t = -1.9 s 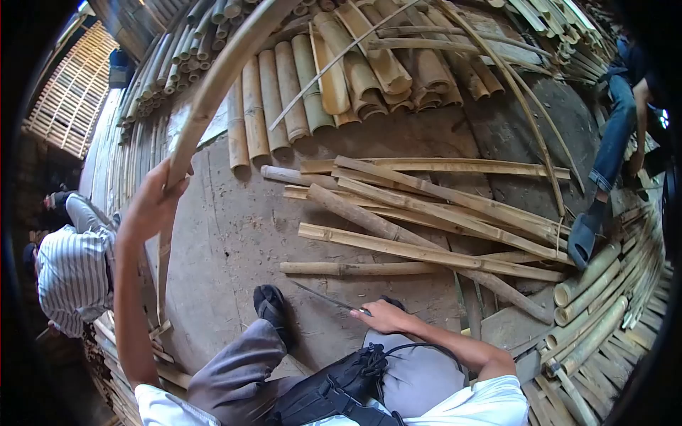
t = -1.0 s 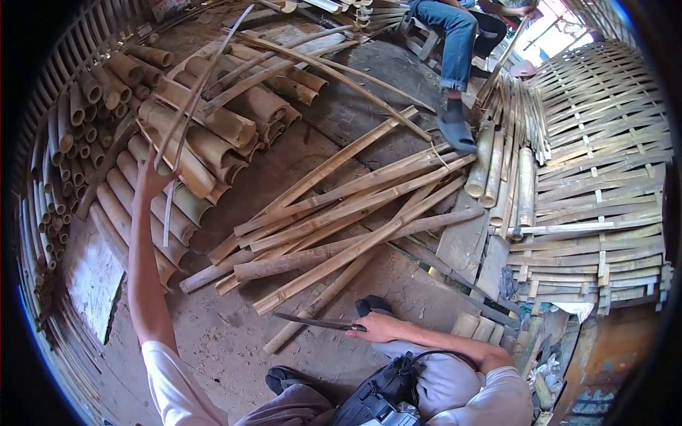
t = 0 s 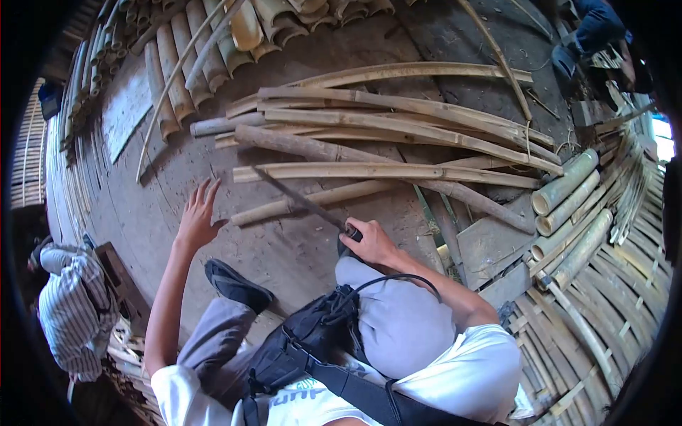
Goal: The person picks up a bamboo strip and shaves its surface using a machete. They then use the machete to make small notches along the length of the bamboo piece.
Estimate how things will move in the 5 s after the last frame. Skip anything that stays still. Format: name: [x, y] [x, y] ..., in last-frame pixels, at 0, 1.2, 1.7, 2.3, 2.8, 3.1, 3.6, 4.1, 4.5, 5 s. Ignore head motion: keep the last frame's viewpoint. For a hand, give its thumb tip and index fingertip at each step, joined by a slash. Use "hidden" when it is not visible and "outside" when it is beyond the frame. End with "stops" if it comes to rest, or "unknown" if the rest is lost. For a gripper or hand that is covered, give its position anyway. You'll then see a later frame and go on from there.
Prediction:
machete with dark handle: [309, 204] [390, 219] [427, 221] [329, 133] [182, 162] [187, 161] [123, 110] [140, 261] [206, 274] [212, 264]
wide split bamboo strip with pale grey skin: [389, 171] [329, 211] [324, 253] [269, 201] [181, 235] [199, 286] [190, 276] [203, 261] [250, 277] [265, 285]
left hand: [223, 222]/[218, 179] [186, 250]/[172, 236] [185, 316]/[168, 305] [191, 350]/[177, 346] [209, 405]/[203, 407] [210, 409]/[200, 403] [200, 403]/[176, 402] [260, 400]/[247, 400] [281, 402]/[277, 398] [261, 359]/[259, 356]
right hand: [343, 239]/[348, 233] [375, 246]/[383, 245] [381, 237]/[394, 246] [276, 163]/[305, 162] [168, 196]/[181, 193] [180, 184]/[185, 178] [125, 127]/[118, 117] [147, 282]/[153, 278] [211, 302]/[216, 297] [219, 287]/[228, 283]

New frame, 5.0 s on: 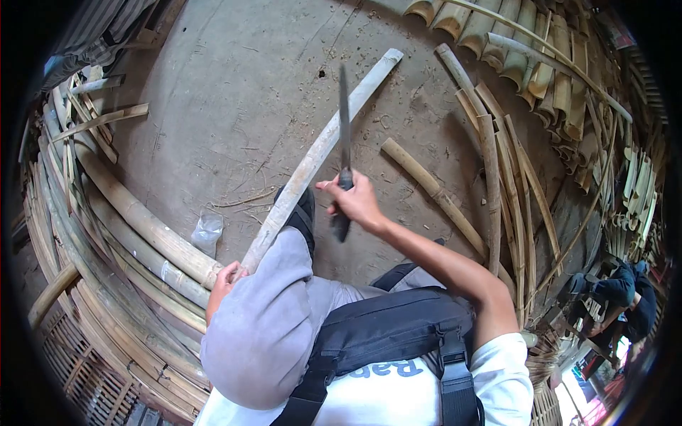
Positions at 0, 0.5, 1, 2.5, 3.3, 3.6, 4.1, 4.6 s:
machete with dark handle: [345, 154] [387, 141] [387, 151] [388, 171] [393, 172] [385, 166] [364, 169] [376, 168]
wide split bamboo strip with pale grey skin: [290, 197] [260, 216] [217, 214] [215, 235] [208, 239] stops
left hand: [243, 275]/[237, 267] [189, 327]/[169, 317] [131, 366]/[109, 338] [146, 384]/[129, 363] [134, 397]/[120, 390] [131, 394]/[123, 397] [132, 391]/[123, 392] [136, 394]/[127, 397]
right hand: [323, 181]/[334, 187] [398, 165]/[408, 173] [402, 174]/[404, 182] [392, 188]/[395, 200] [400, 199]/[402, 205] [389, 191]/[393, 199] [383, 191]/[387, 203] [380, 190]/[382, 201]

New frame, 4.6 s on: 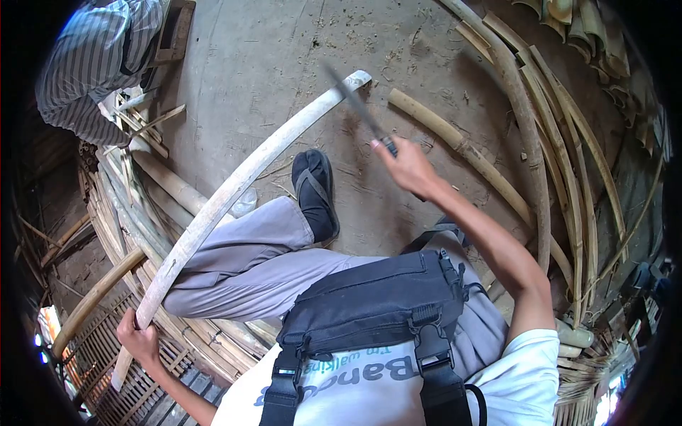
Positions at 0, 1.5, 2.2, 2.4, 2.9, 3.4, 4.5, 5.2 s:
machete with dark handle: [371, 122] [352, 130] [359, 125] [383, 134] [376, 115] [368, 119] [355, 118] [372, 116]
wide split bamboo strip with pale grey skin: [218, 204] [198, 192] [193, 191] [193, 188] [188, 186] [182, 185] [178, 173] [171, 180]
left hand: [142, 325]/[134, 326] [101, 334]/[90, 309] [97, 323]/[85, 300] [92, 324]/[75, 297] [80, 320]/[68, 302] [77, 313]/[65, 293] [76, 307]/[65, 283] [80, 300]/[71, 284]
right hand: [374, 145]/[387, 158] [365, 150]/[375, 167] [368, 147]/[380, 161] [379, 136]/[387, 160] [382, 137]/[391, 148] [370, 130]/[379, 153] [362, 140]/[378, 159] [372, 130]/[381, 147]

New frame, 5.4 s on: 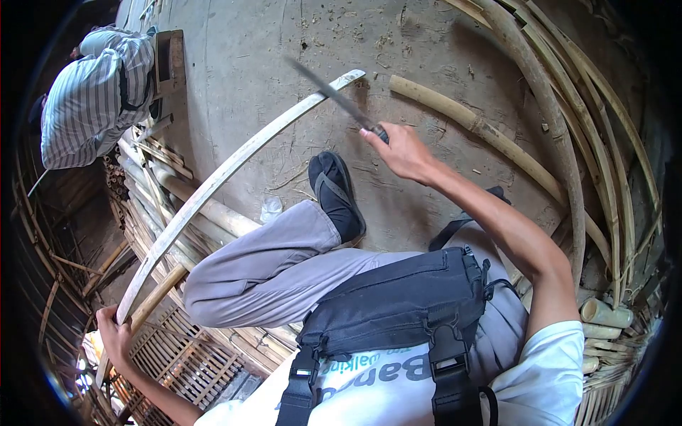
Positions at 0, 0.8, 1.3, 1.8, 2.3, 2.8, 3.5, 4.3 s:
machete with dark handle: [352, 111] [378, 106] [372, 105] [396, 104] [383, 100] [380, 107] [373, 108] [369, 113]
wide split bamboo strip with pale grey skin: [197, 198] [201, 200] [212, 202] [236, 203] [250, 203] [249, 208] [246, 213] [246, 224]
left hand: [122, 323]/[112, 310] [124, 319]/[112, 306] [133, 328]/[122, 309] [152, 323]/[146, 314] [165, 314]/[157, 303] [173, 318]/[167, 316] stops
right hand: [366, 128]/[381, 144] [375, 125]/[389, 139] [379, 126]/[397, 140] [410, 131]/[422, 135] [392, 119]/[398, 145] [390, 124]/[398, 150] [384, 119]/[393, 144] [375, 121]/[386, 145]

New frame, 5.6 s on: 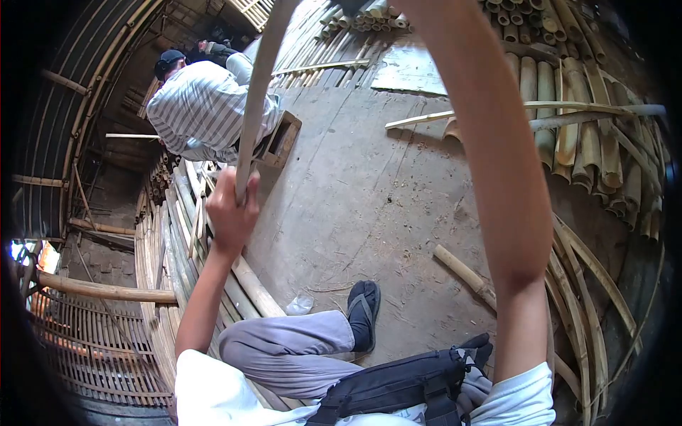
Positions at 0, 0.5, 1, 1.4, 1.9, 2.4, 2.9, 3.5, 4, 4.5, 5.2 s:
machete with dark handle: hidden outside [101, 185] [194, 266] [251, 362] [325, 274] [415, 287] [457, 347] [351, 332] [339, 355] [339, 344]
wide split bamboo strip with pale grey skin: [256, 96] [271, 149] [285, 189] [297, 180] [293, 239] [303, 258] [371, 255] [346, 283] [351, 292] [350, 298] [328, 308]
left hand: [254, 175]/[246, 181] [255, 164]/[244, 119] unknown
right hand: outside [188, 46]/[207, 24] [114, 245]/[101, 229] [207, 264]/[196, 268] [241, 351]/[238, 347] [322, 256]/[327, 256] [437, 288]/[446, 283] [446, 345]/[459, 352] [362, 373]/[380, 365] [351, 381]/[374, 375] [350, 386]/[365, 380]

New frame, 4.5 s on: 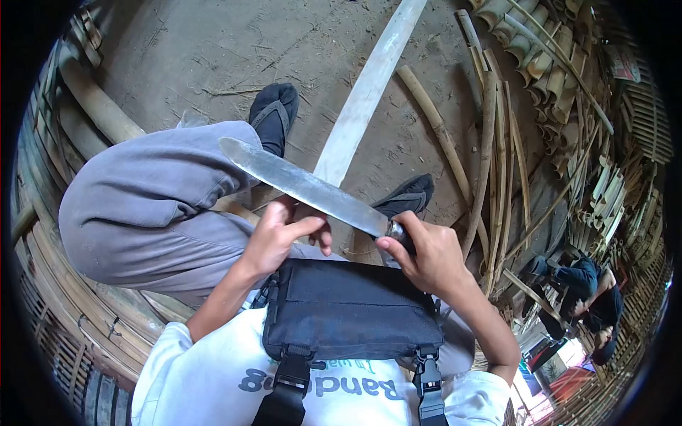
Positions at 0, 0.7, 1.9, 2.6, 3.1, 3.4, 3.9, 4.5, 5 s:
machete with dark handle: [330, 200] [325, 181] [306, 207] [309, 209] [300, 199] [291, 213] [297, 209] [296, 223] [298, 210]
wide split bamboo strip with pale grey skin: [364, 98] [350, 109] [350, 137] [365, 132] [363, 129] [358, 134] [357, 133] [354, 139] [347, 141]
left hand: [322, 215]/[329, 210] [315, 253]/[321, 217] [313, 250]/[329, 235] [316, 252]/[335, 234] [314, 246]/[337, 226] [315, 243]/[328, 237] [307, 246]/[328, 230] [305, 228]/[325, 213] [297, 211]/[324, 219]
right hand: [379, 243]/[400, 225] [382, 252]/[394, 236] [363, 268]/[387, 252] [361, 262]/[390, 250] [349, 257]/[381, 247] [346, 262]/[376, 252] [344, 258]/[374, 247] [346, 264]/[378, 252] [348, 259]/[380, 248]

